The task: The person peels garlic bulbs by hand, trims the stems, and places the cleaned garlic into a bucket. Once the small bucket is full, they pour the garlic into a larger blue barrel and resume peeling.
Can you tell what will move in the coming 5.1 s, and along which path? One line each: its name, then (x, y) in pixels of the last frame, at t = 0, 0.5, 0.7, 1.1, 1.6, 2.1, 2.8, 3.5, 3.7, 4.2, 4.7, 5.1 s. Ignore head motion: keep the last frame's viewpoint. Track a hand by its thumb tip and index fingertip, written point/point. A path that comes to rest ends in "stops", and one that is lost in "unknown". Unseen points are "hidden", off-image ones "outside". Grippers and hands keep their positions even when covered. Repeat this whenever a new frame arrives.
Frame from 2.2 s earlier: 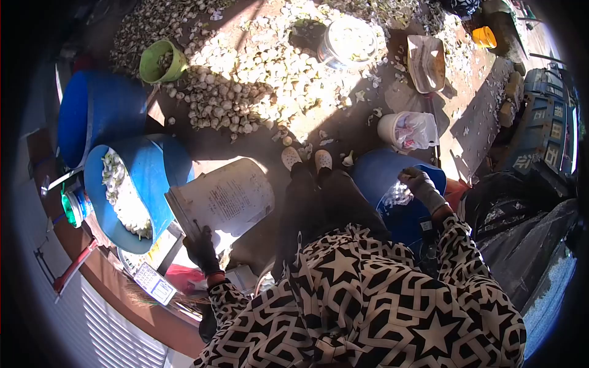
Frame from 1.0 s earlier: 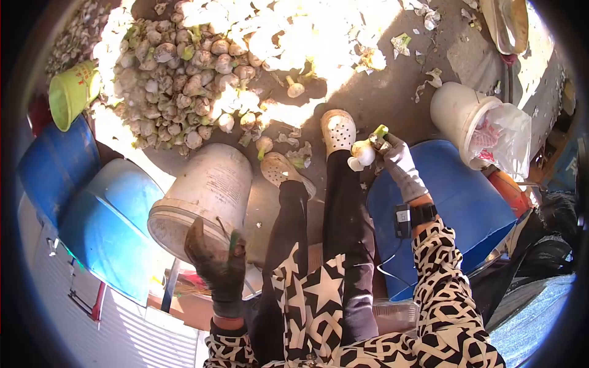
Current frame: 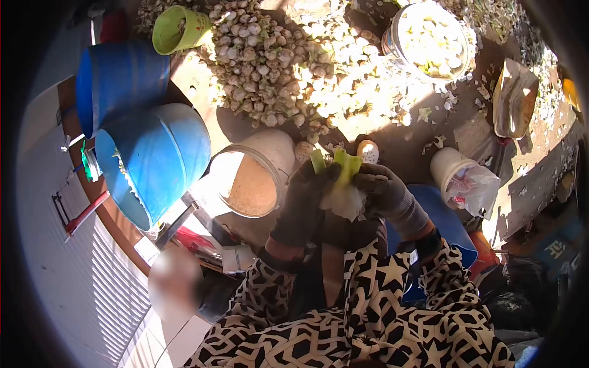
white bucket with blue label: (427, 42) (427, 42) (427, 42) (427, 42) (427, 42) (427, 46) (391, 82) (269, 150) (189, 164) (69, 224) (77, 220) (75, 183)
garlic bulb with thick green stem: (339, 189) (272, 167) (252, 172) hidden hidden hidden hidden hidden hidden hidden hidden hidden
left hand: (338, 176)/(333, 166) (247, 147)/(259, 141) (237, 153)/(249, 139) (224, 258)/(223, 253) (268, 215)/(267, 207) (372, 120)/(370, 113) (380, 131)/(376, 124) (256, 218)/(258, 210) (151, 243)/(150, 238) (100, 265)/(96, 261) (101, 239)/(104, 240) (90, 228)/(91, 225)
right hand: (353, 189)/(345, 176) (453, 179)/(446, 175) (399, 168)/(393, 163) (311, 153)/(308, 148) (420, 90)/(424, 86) (459, 48)/(458, 46) (426, 97)/(434, 95) (365, 114)/(366, 117) (268, 137)/(276, 133) (40, 258)/(37, 249) (65, 268)/(63, 267) (58, 192)/(56, 183)

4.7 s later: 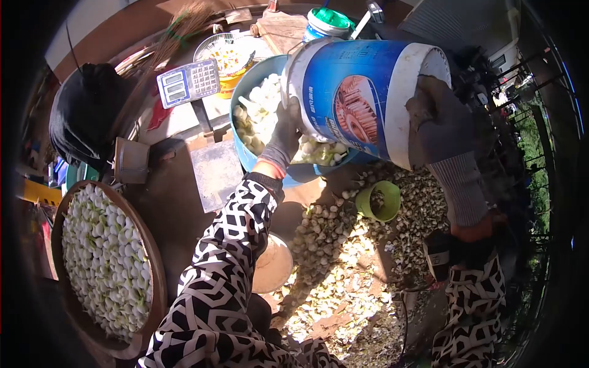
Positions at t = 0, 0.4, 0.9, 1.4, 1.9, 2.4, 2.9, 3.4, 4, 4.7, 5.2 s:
plain white plastic bucket: (274, 263) (274, 263) (274, 263) (274, 263) (274, 263) (274, 263) (274, 263) (274, 263) (267, 285) (338, 360) (353, 352)
white bucket with blue label: (365, 101) (392, 164) (363, 308) outside outside (361, 367) (383, 358) (364, 332) (338, 324) (389, 288) (342, 323)
left hand: (308, 118)/(293, 98) (350, 158)/(341, 136) (345, 327)/(350, 327) (323, 362)/(336, 351) (282, 315)/(282, 301) (266, 297)/(263, 290) (277, 309)/(272, 300) (291, 311)/(284, 298) (273, 301)/(260, 297) (352, 355)/(348, 359) (373, 340)/(364, 341)
right hand: (412, 103)/(418, 82) (421, 232)/(426, 219) (390, 335)/(407, 325) outside outside outside outside (384, 343)/(377, 346) (367, 340)/(364, 338) (399, 304)/(393, 306) (365, 343)/(362, 343)

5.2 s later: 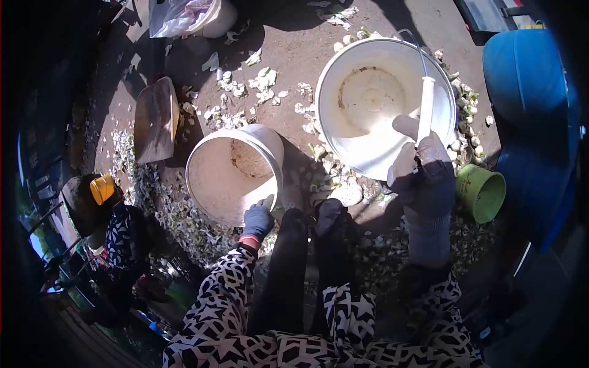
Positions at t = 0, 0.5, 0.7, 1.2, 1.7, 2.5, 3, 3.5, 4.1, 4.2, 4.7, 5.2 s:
plain white plastic bucket: (236, 175) (261, 166) (263, 170) (261, 172) (263, 166) (259, 164) (256, 159) stops
white bucket with blue label: (385, 108) (274, 67) (267, 70) stops
garlic bulb: hidden (318, 128) (318, 128) (318, 128) (318, 128) (337, 163) (352, 194) (380, 199) (371, 202) (368, 205) (360, 201) (350, 198)
left hand: (269, 214)/(268, 194) (275, 214)/(282, 202) (274, 216)/(281, 206) (273, 218)/(277, 211) (277, 214)/(279, 208) (272, 222)/(278, 216) (348, 229)/(336, 202) (385, 209)/(376, 185) (369, 199)/(369, 186) (369, 202)/(370, 188) (367, 203)/(365, 194) (340, 187)/(350, 184)
right hand: (413, 144)/(402, 133) (303, 60)/(307, 54) (350, 96)/(355, 87) (351, 131)/(346, 122) (332, 128)/(335, 125) (315, 137)/(321, 129) (353, 198)/(355, 182) (382, 194)/(382, 186) (379, 203)/(376, 201) (376, 206)/(372, 205) (361, 203)/(358, 203) (387, 223)/(379, 217)

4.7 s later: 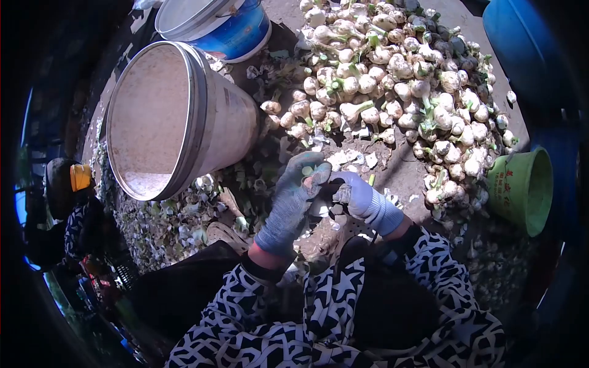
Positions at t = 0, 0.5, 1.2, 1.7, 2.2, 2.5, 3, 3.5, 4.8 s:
garlic bulb: (315, 175) (286, 158) (304, 165) (127, 107) hidden hidden hidden hidden hidden
garlic bulb with long green stem: (352, 111) (352, 111) (352, 111) (352, 111) (346, 158) (335, 165) (329, 159) (316, 168) (278, 166)
left hand: (324, 169)/(323, 157) (264, 134)/(287, 128) (292, 148)/(301, 141) (179, 132)/(127, 108) (358, 172)/(339, 131) (326, 156)/(336, 150) (318, 160)/(313, 132) (303, 138)/(327, 149) (258, 144)/(277, 133)
right hand: (325, 191)/(320, 192) (378, 226)/(361, 219) (321, 236)/(333, 227) (358, 112)/(351, 104) (354, 151)/(356, 140) (354, 163)/(351, 155) (333, 156)/(331, 157) (335, 172)/(329, 174) (358, 237)/(356, 222)

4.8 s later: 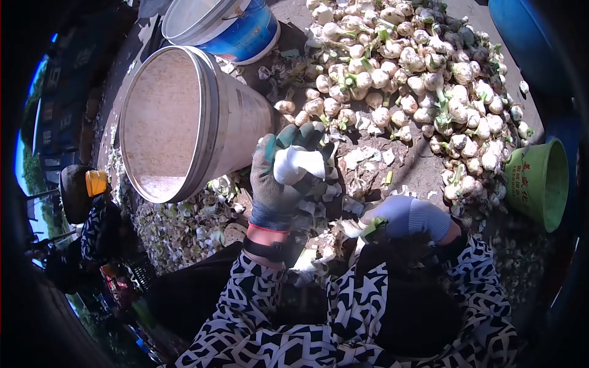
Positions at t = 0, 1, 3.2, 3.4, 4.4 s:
garlic bulb with long green stem: (293, 165) (148, 148) hidden hidden hidden
garlic bulb: (380, 117) (383, 117) (334, 180) (341, 181) (330, 198)
left hand: (271, 143)/(290, 132) (155, 149)/(121, 139) (302, 130)/(335, 144) (335, 164)/(343, 149) (341, 172)/(353, 159)
right hand: (376, 236)/(374, 221) (392, 149)/(389, 131) (349, 194)/(341, 200) (357, 185)/(346, 192) (352, 189)/(353, 199)

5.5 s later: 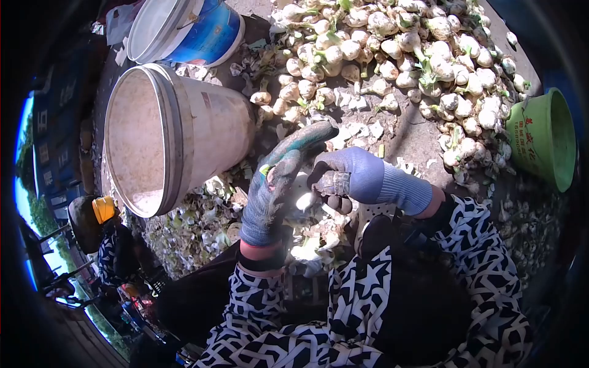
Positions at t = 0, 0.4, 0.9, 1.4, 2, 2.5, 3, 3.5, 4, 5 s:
garlic bulb: (302, 196) (317, 193) (301, 185) (92, 156) hidden hidden hidden hidden hidden hidden
garlic bulb with short stem: hidden hidden hidden hidden (332, 116) (321, 146) (316, 138) (299, 158) (287, 149) (280, 140)
left hand: (301, 155)/(315, 129) (307, 171)/(319, 148) (287, 160)/(307, 137) (75, 136)/(74, 111) (340, 139)/(314, 96) (302, 112)/(312, 115) (287, 126)/(300, 110) (294, 171)/(302, 135) (304, 152)/(275, 120) (242, 126)/(271, 111)
right hand: (315, 185)/(319, 192) (352, 160)/(356, 157) (336, 197)/(327, 188) (334, 101)/(320, 92) (346, 104)/(341, 108) (334, 146)/(328, 146) (332, 141)/(326, 135) (316, 171)/(309, 158) (306, 166)/(294, 148) (351, 202)/(350, 173)

